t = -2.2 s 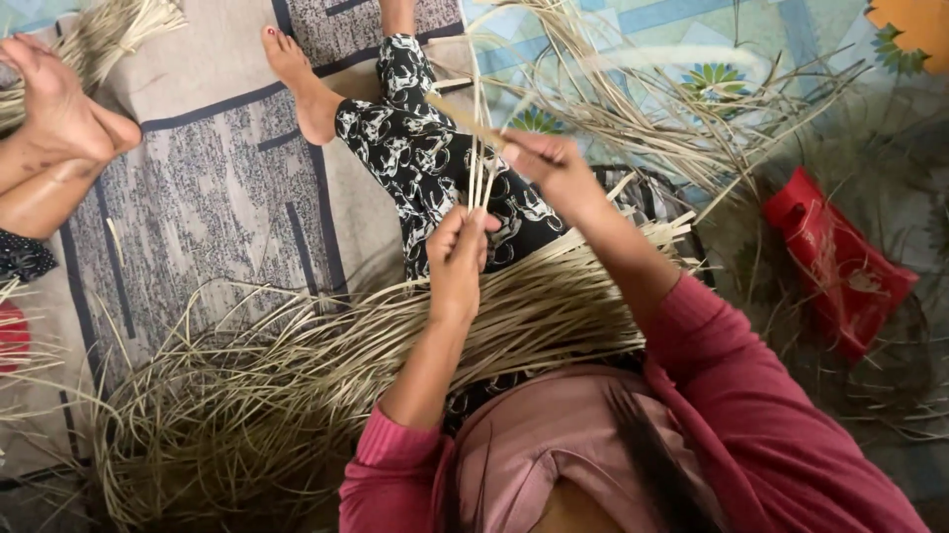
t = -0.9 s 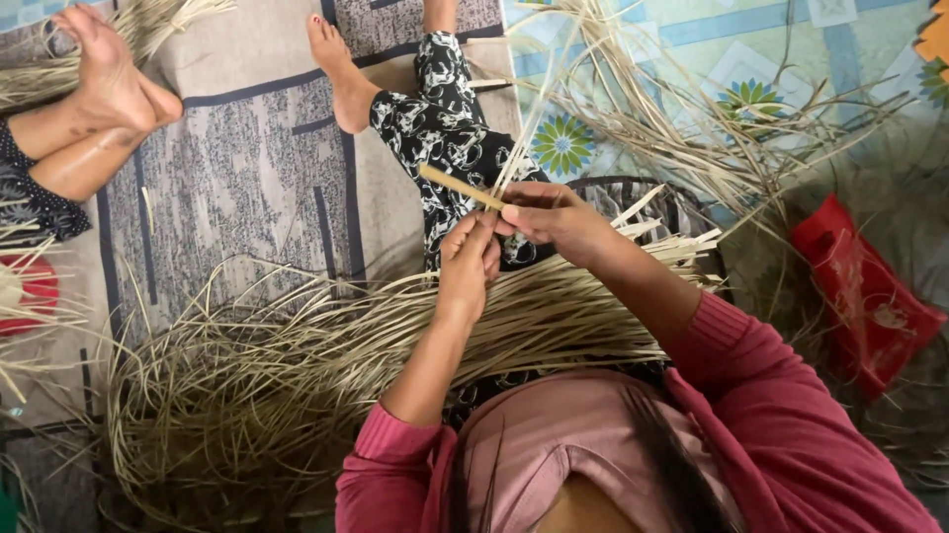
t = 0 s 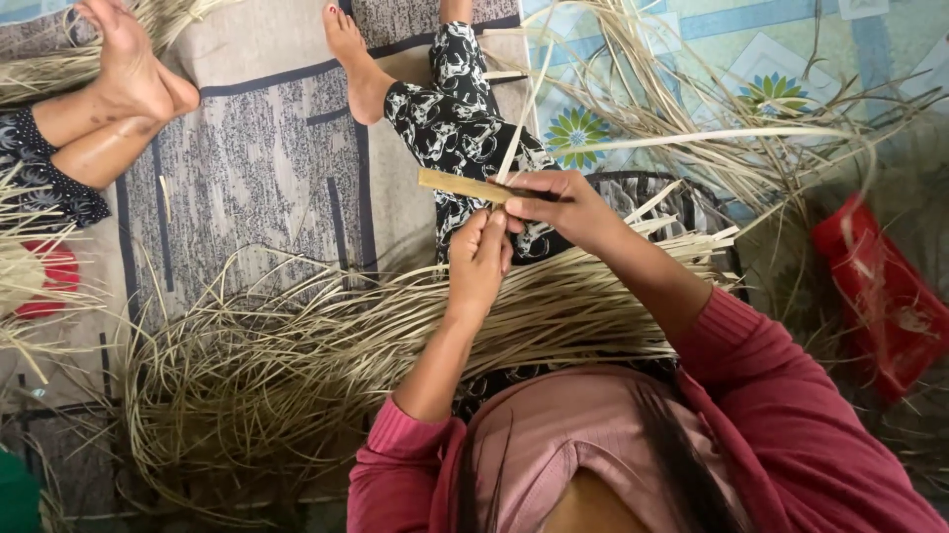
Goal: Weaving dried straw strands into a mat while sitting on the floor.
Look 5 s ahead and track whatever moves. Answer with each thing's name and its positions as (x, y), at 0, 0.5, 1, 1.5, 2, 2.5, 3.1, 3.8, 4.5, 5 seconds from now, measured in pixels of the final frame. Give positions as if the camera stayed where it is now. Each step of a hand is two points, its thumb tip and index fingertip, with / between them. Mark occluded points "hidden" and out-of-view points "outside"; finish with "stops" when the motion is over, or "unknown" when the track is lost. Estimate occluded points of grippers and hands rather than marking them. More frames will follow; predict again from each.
flat bamboo scraper: (489, 190) (519, 121) (613, 4) (491, 190) (575, 81) (579, 48) (459, 171) (583, 52) (530, 157) (504, 178)
small bunch of straw strands: (515, 148) (523, 184) (560, 162) (533, 160) (556, 176) (404, 65) (491, 132) (567, 132) (529, 142) (525, 143)
left hand: (496, 214)/(518, 228) (507, 254)/(531, 271) (498, 292)/(513, 305) (508, 212)/(523, 237) (523, 257)/(539, 276) (417, 147)/(390, 108) (484, 193)/(484, 192) (520, 204)/(519, 210) (509, 183)/(512, 181) (505, 192)/(503, 194)
right hand: (501, 208)/(490, 198) (539, 137)/(537, 143) (625, 41)/(621, 37) (529, 203)/(510, 198) (596, 99)/(594, 92) (618, 45)/(593, 62) (495, 194)/(475, 172) (610, 80)/(605, 74) (571, 181)/(546, 168) (532, 195)/(509, 170)

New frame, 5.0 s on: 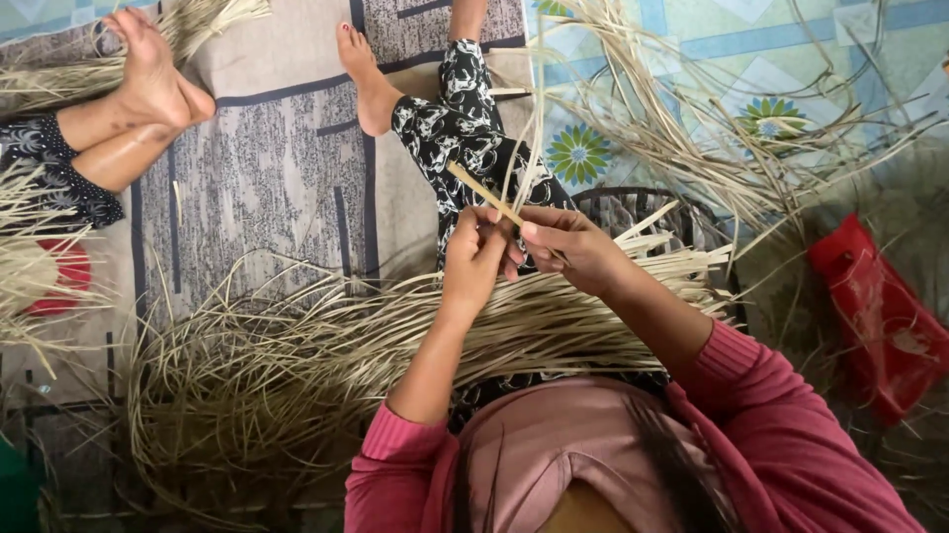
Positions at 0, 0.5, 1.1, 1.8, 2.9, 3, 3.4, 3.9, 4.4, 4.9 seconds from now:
flat bamboo scraper: (501, 207) (492, 211) (566, 105) (524, 236) (573, 178) (541, 224) (515, 239) (529, 220) (569, 182) (607, 146)
small bunch of straw strands: (522, 175) (538, 175) (558, 199) (547, 229) (515, 181) (514, 195) (517, 209) (548, 220) (600, 143) (501, 189)
left hand: (502, 221)/(500, 222) (505, 226)/(507, 230) (520, 273)/(527, 276) (520, 279)/(522, 282) (497, 248)/(502, 251) (501, 244)/(507, 246) (500, 260)/(505, 257) (513, 291)/(523, 297) (400, 309)/(416, 303) (466, 239)/(478, 250)
right hand: (527, 225)/(507, 200) (517, 232)/(497, 209) (577, 146)/(577, 123) (558, 248)/(535, 246) (595, 224)/(573, 151) (585, 246)/(569, 223) (544, 271)/(534, 238) (562, 237)/(547, 237) outside/(858, 15) (640, 149)/(635, 178)

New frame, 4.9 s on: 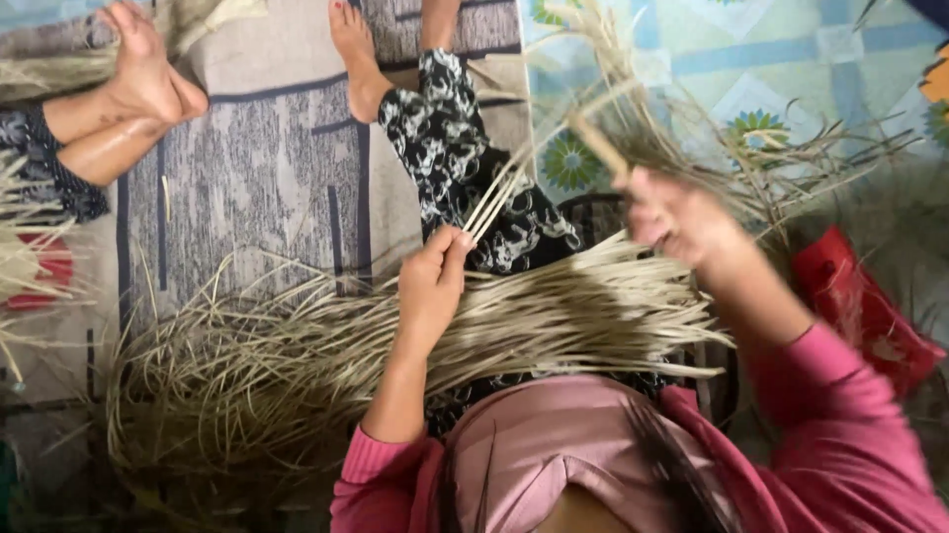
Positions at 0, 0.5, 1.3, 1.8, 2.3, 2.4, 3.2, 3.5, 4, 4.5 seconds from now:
flat bamboo scraper: (608, 152) (485, 262) (524, 174) (491, 185) (469, 248) (472, 248) (478, 244) (511, 188) (639, 107) (541, 222)
small bunch of straw strands: (501, 192) (509, 209) (528, 240) (493, 236) (522, 224) (504, 216) (533, 216) (521, 233) (549, 231) (522, 226)
left hand: (466, 242)/(477, 254) (475, 260)/(480, 264) (488, 316)/(502, 321) (381, 288)/(358, 270) (478, 278)/(484, 277) (473, 266)/(475, 266) (493, 272)/(507, 275) (499, 281)/(515, 293) (490, 302)/(500, 312) (500, 263)/(512, 275)
right hand: (641, 156)/(635, 185) (519, 276)/(489, 259) (541, 204)/(535, 197) (508, 219)/(526, 236) (489, 271)/(474, 246) (499, 270)/(486, 243) (499, 273)/(487, 266) (531, 228)/(524, 225) (635, 142)/(632, 153) (585, 250)/(564, 227)

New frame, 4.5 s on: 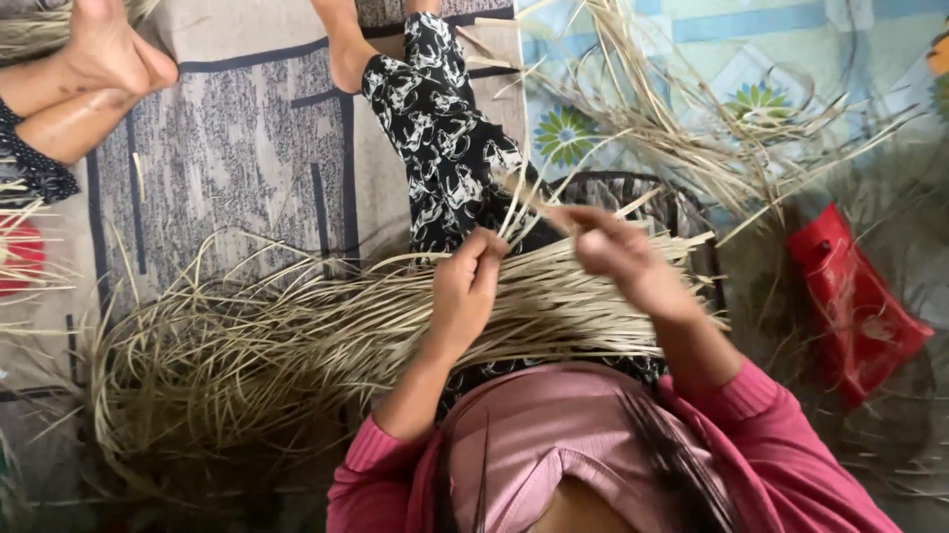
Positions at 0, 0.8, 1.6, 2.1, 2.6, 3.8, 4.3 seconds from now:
flat bamboo scraper: (540, 203) (493, 221) (723, 35) (657, 153) (502, 231) (500, 199) (645, 72)
small bunch of straw strands: (519, 207) (569, 201) (561, 175) (486, 191) (489, 199) (558, 203) (579, 192)
left hand: (495, 247)/(507, 260) (509, 259)/(525, 269) (505, 249)/(513, 256) (470, 223)/(483, 237) (478, 219)/(495, 233) (510, 258)/(524, 270) (497, 276)/(510, 285)
right hand: (586, 235)/(563, 208) (515, 247)/(506, 229) (720, 44)/(720, 29) (663, 144)/(616, 158) (527, 287)/(499, 251) (524, 232)/(531, 259) (663, 109)/(657, 105)

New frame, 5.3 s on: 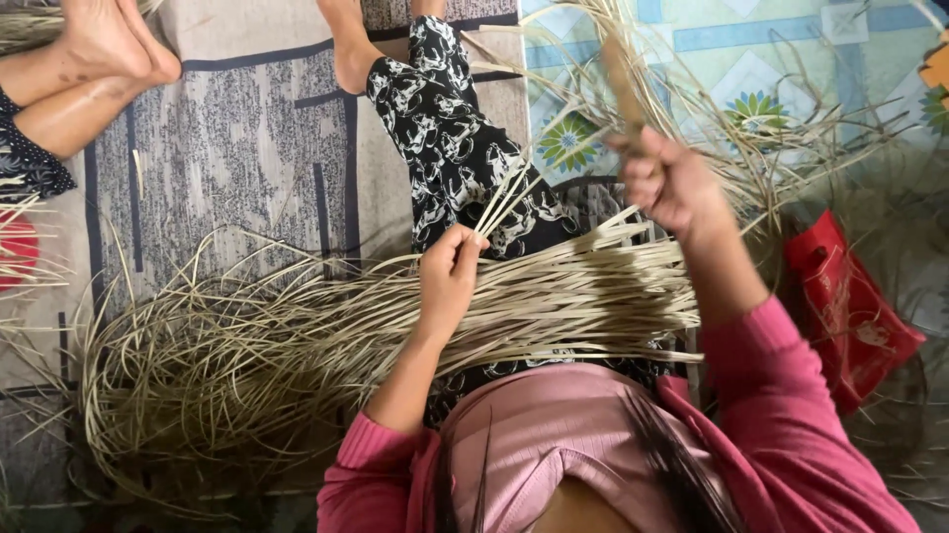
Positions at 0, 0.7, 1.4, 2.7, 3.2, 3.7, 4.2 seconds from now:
flat bamboo scraper: (624, 96) (513, 203) (560, 133) (729, 128) (532, 173) (532, 160) (686, 54)
small bunch of straw strands: (507, 195) (418, 240) (418, 235) (352, 199) (430, 221) (421, 249) (520, 233)
left hand: (476, 238)/(487, 251) (512, 249)/(512, 247) (510, 230)/(517, 218) (449, 149)/(446, 148) (531, 228)/(527, 225) (514, 242)/(523, 225) (463, 259)/(473, 240)
right hand: (646, 119)/(634, 141) (543, 227)/(533, 242) (584, 163)/(584, 174) (722, 166)/(683, 147) (561, 206)/(537, 215) (558, 197)/(571, 219) (689, 84)/(690, 113)

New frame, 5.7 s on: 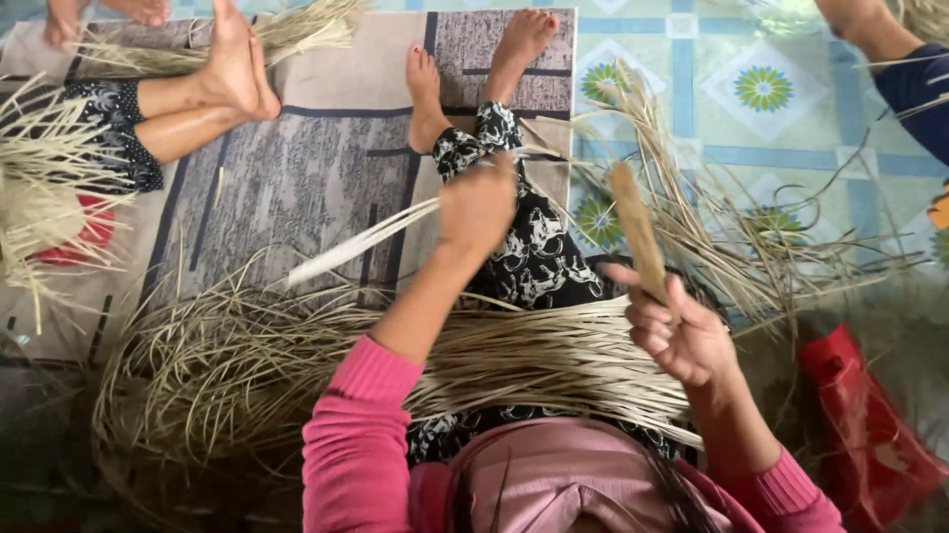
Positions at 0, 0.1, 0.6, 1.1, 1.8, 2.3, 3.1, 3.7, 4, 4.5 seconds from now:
flat bamboo scraper: (642, 240) (615, 237) (589, 232) (601, 217) (712, 189) (634, 228) (793, 226) (536, 221) (536, 213) (686, 136)
small bunch of straw strands: (408, 218) (431, 209) (484, 251) (477, 286) (557, 236) (565, 220) (542, 207) (587, 242) (579, 239) (614, 243)
left hand: (505, 173)/(498, 166) (550, 202)/(542, 193) (575, 276)/(584, 273) (567, 292)/(571, 280) (520, 259)/(525, 271) (519, 236)/(528, 245) (495, 225)/(501, 232) (537, 265)/(542, 277) (533, 278)/(541, 292) (536, 306)/(544, 321)
right hand: (675, 271)/(618, 267) (654, 270)/(595, 268) (622, 268)/(599, 275) (624, 250)/(614, 252) (735, 212)/(730, 227) (638, 253)/(601, 243) (827, 276)/(774, 269) (566, 270)/(538, 246) (566, 255)/(542, 240) (704, 179)/(699, 199)

